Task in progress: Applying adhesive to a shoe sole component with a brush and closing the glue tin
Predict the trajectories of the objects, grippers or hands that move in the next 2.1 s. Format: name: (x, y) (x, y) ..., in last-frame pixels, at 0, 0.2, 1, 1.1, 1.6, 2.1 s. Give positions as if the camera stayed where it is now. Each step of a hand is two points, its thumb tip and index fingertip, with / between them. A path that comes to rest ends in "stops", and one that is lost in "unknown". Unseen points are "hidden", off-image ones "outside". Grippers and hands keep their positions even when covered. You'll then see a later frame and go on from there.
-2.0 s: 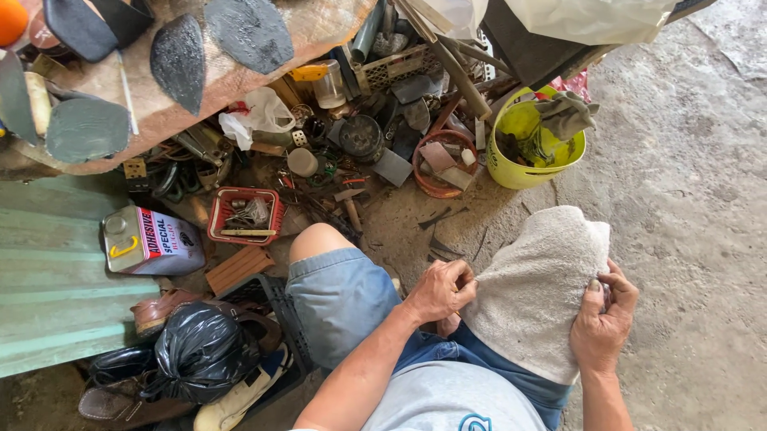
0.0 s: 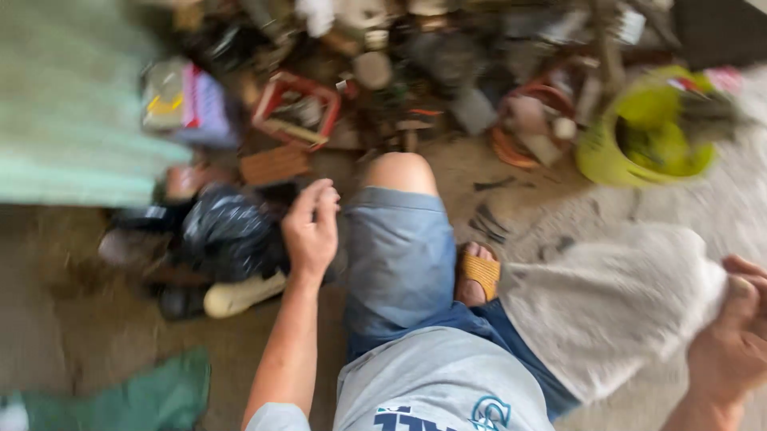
off-white towel: (605, 305) (600, 295) (473, 265) (446, 280) (444, 277) (425, 262)
left hand: (326, 193)/(330, 185) (329, 253)/(331, 244) (275, 380)/(297, 367) (278, 389)/(286, 366) (191, 297)/(178, 284) (228, 241)/(204, 216)
right hand: (742, 283)/(725, 280) (684, 207)/(659, 209) (394, 201)/(420, 167) (364, 219)/(387, 184) (373, 201)/(386, 172) (357, 199)/(363, 175)

